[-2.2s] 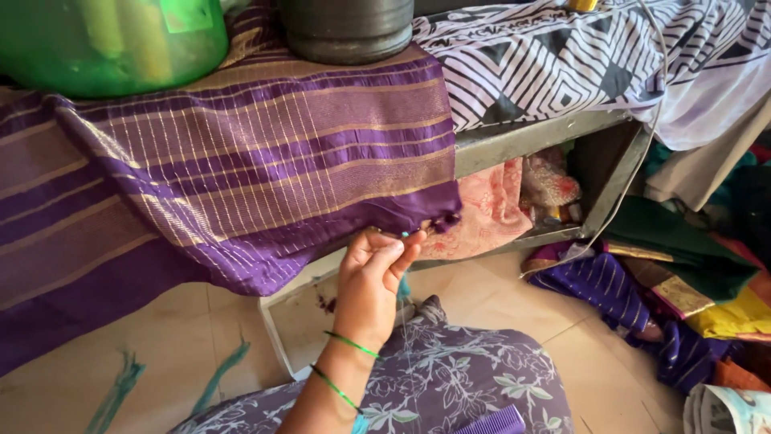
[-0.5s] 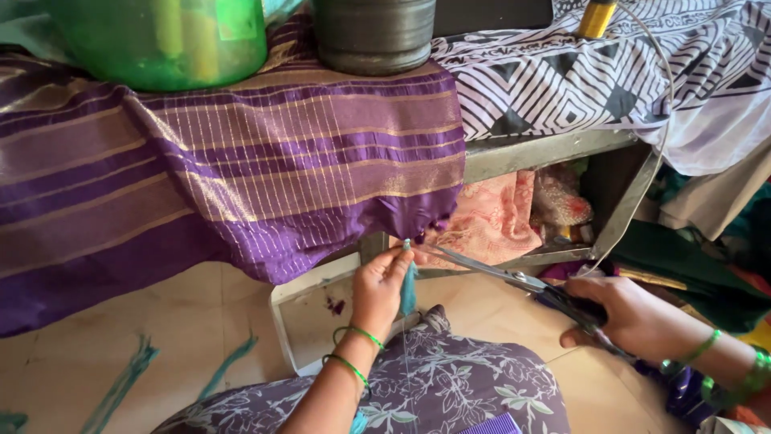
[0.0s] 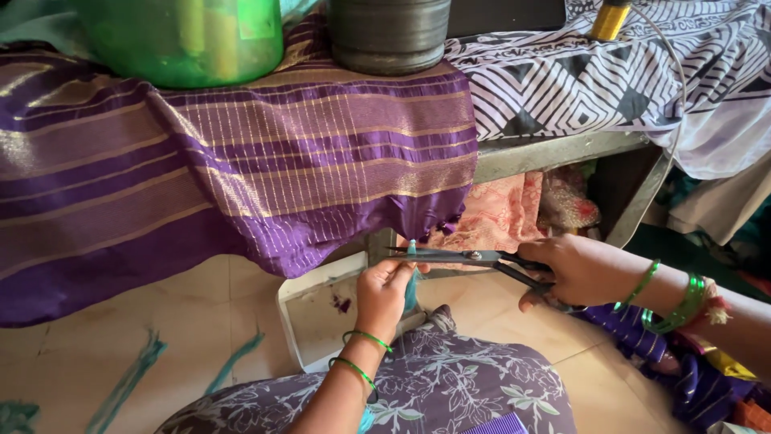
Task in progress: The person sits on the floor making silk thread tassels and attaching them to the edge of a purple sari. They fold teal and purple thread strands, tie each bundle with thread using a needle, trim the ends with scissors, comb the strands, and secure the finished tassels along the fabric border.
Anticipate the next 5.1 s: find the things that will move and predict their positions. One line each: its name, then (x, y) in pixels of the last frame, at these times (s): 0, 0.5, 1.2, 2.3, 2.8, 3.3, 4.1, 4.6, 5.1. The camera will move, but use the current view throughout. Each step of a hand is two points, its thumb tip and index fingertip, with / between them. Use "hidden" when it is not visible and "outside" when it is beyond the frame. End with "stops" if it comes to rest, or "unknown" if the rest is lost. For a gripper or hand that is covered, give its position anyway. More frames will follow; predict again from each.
black-handled scissors: (484, 258) (534, 385) hidden hidden hidden outside outside hidden hidden
teal silk thread bundle: (411, 287) (390, 294) (402, 297) (546, 280) (476, 299) (468, 319) (452, 354) (459, 326) (449, 318)
left hand: (412, 264)/(423, 265) (393, 262)/(403, 266) (367, 262)/(383, 260) (408, 326)/(397, 322) (415, 327)/(411, 328) (467, 319)/(459, 290) (419, 230)/(421, 245) (410, 231)/(407, 244) (420, 257)/(422, 270)
right hand: (519, 312)/(536, 271) (570, 417)/(560, 393) (441, 340)/(435, 326) (610, 245)/(607, 238) (568, 245)/(566, 248) (486, 283)/(483, 282) (460, 308)/(451, 290) (456, 285)/(449, 281) (437, 270)/(433, 272)

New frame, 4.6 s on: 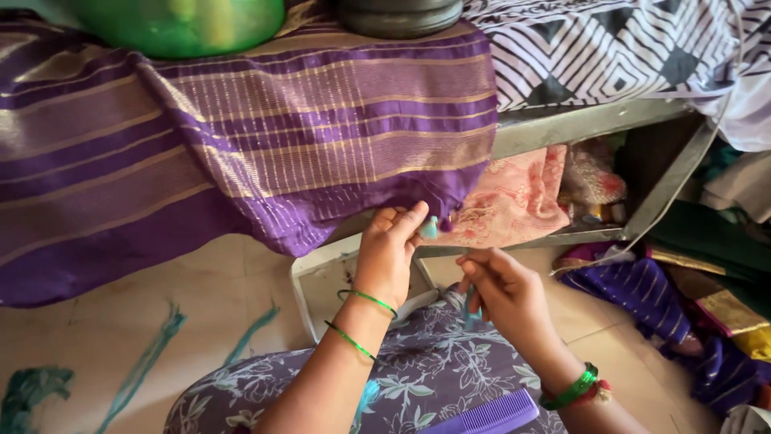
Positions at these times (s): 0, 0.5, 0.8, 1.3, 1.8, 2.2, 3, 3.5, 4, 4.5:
teal silk thread bundle: (471, 307) (460, 299) (454, 294) (433, 290) (434, 290) (427, 291) (446, 264) (450, 227) (523, 197) (428, 287)
purple sari with gold stripes: (267, 147) (262, 152) (261, 149) (259, 147) (257, 147) (252, 145) (240, 163) (254, 159) (259, 152) (257, 148)
left hand: (421, 209)/(417, 222) (431, 237)/(432, 250) (419, 233)/(431, 250) (422, 233)/(431, 262) (421, 232)/(426, 266) (426, 235)/(437, 241) (436, 232)/(457, 246) (437, 222)/(453, 231) (440, 240)/(446, 249) (432, 248)/(446, 250)
right hand: (469, 266)/(461, 262) (448, 250)/(445, 252) (452, 250)/(447, 250) (447, 255)/(442, 247) (443, 257)/(437, 252) (463, 242)/(479, 229) (485, 199)/(484, 206) (541, 149)/(543, 154) (671, 116)/(666, 130) (480, 336)/(455, 341)

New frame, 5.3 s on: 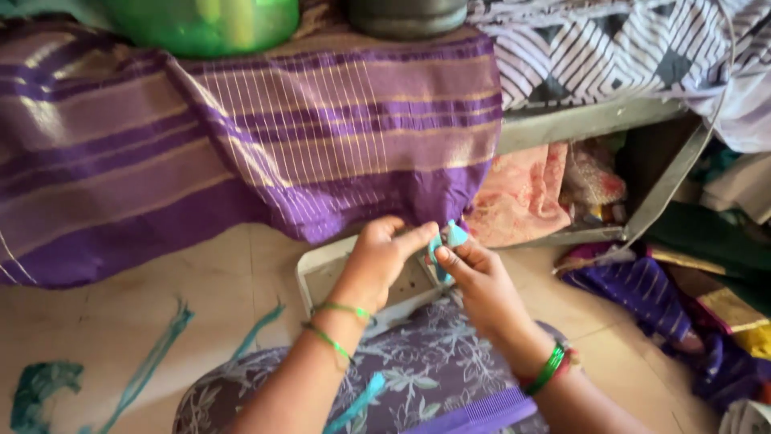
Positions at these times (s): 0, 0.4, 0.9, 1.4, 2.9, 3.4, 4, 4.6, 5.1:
purple comb: (472, 416) (447, 418) (488, 260) (485, 261) (496, 228) hidden hidden hidden hidden
teal silk thread bundle: (438, 258) (406, 258) (416, 254) (424, 259) (423, 266) (430, 268) (439, 280) (429, 287) (435, 281)
purple sari with gold stripes: (277, 139) (287, 136) (273, 127) (270, 134) (262, 134) (272, 149) (276, 162) (272, 163) (269, 181)
left hand: (431, 226)/(428, 237) (424, 216)/(428, 224) (427, 210)/(435, 227) (429, 217)/(435, 231) (429, 219)/(433, 234) (434, 243)/(447, 255) (434, 263)/(430, 250) (440, 259)/(427, 255) (433, 270)/(436, 273)
right hand: (444, 251)/(435, 243) (477, 412)/(455, 404) (506, 269)/(481, 252) (503, 255)/(471, 231) (495, 245)/(469, 228) (460, 389)/(442, 370) (445, 254)/(435, 255) (443, 240)/(434, 246) (453, 281)/(451, 271)

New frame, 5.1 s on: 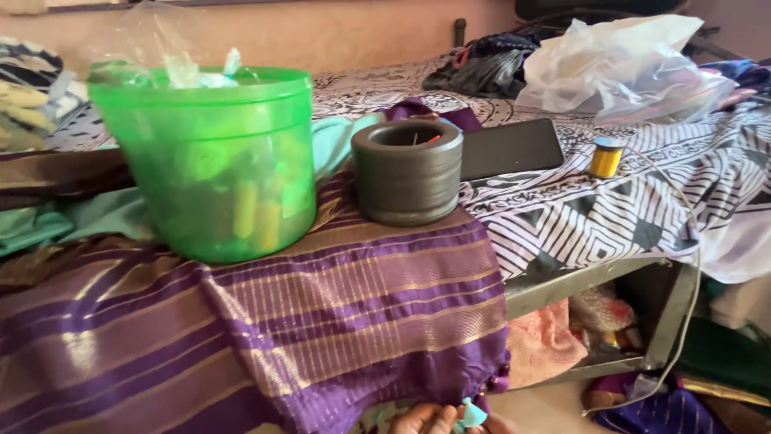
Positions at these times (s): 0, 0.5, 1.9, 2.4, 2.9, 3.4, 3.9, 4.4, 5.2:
gold thread spool: (606, 158) (609, 155) outside (514, 395) (503, 388) (512, 413) (519, 395) (534, 412) (525, 394)
teal silk thread bundle: outside (457, 426) (434, 365) stops
purple sari with gold stripes: (279, 335) (290, 337) (326, 312) stops
left hand: (451, 412)/(454, 414) (454, 406)/(455, 410) outside/(499, 433) outside outside/(471, 420) outside outside outside outside
right hand: (475, 420)/(471, 408) (596, 158)/(626, 129) outside/(511, 407) (525, 407)/(515, 393) (518, 389)/(499, 396) (527, 388)/(497, 400) (517, 375)/(518, 379) (528, 389)/(529, 399) outside

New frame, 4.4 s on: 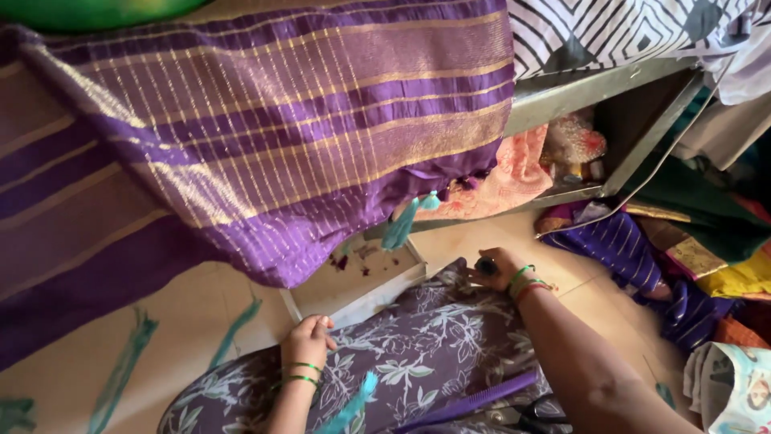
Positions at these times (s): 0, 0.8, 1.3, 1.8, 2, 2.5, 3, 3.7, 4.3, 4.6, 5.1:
gold thread spool: (485, 265) (482, 253) (480, 244) (471, 272) (464, 277) (473, 256) (480, 265) (444, 291) (475, 264) (471, 282) (451, 255)
left hand: (326, 320)/(332, 326) (383, 307)/(392, 312) (330, 301)/(344, 307) (329, 300)/(333, 301) (358, 296)/(367, 300) (337, 310)/(346, 314) (326, 296)/(330, 299) (354, 294)/(358, 296) (329, 300)/(333, 312) (345, 299)/(343, 315) (367, 313)/(374, 329)
right hand: (480, 244)/(479, 252) (389, 357)/(384, 335) (476, 228)/(471, 233) (466, 252)/(467, 258) (451, 284)/(451, 270) (474, 238)/(472, 244) (470, 277)/(472, 267) (438, 308)/(433, 288) (472, 243)/(471, 248) (463, 271)/(461, 267) (448, 242)/(438, 241)

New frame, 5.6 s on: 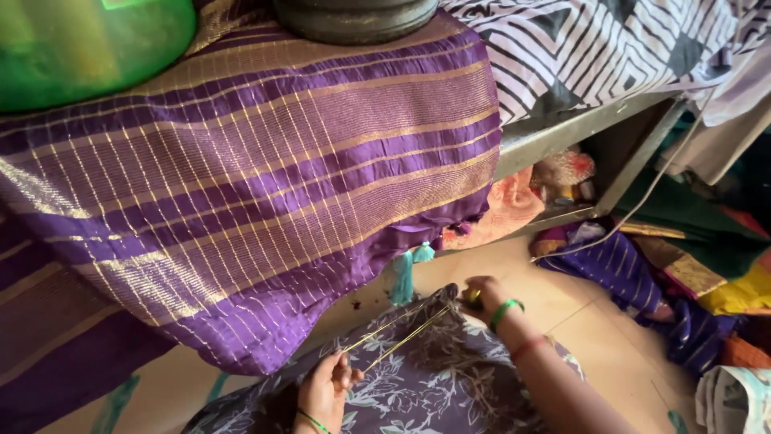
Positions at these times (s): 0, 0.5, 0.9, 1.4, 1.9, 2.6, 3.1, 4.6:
gold thread spool: (471, 297) (437, 303) (474, 295) (381, 326) (464, 259) (470, 249) (462, 264) (431, 323)
left hand: (335, 351)/(342, 365) (370, 350)/(376, 368) (331, 338)/(336, 353) (366, 311)/(379, 315) (335, 333)/(341, 352) (348, 317)/(354, 334) (346, 318)/(352, 335) (347, 305)/(358, 315)
right hand: (467, 279)/(463, 284) (431, 288)/(421, 284) (469, 274)/(469, 278) (374, 320)/(355, 312) (460, 241)/(457, 241) (456, 252)/(467, 243) (451, 270)/(459, 262) (425, 331)/(416, 314)

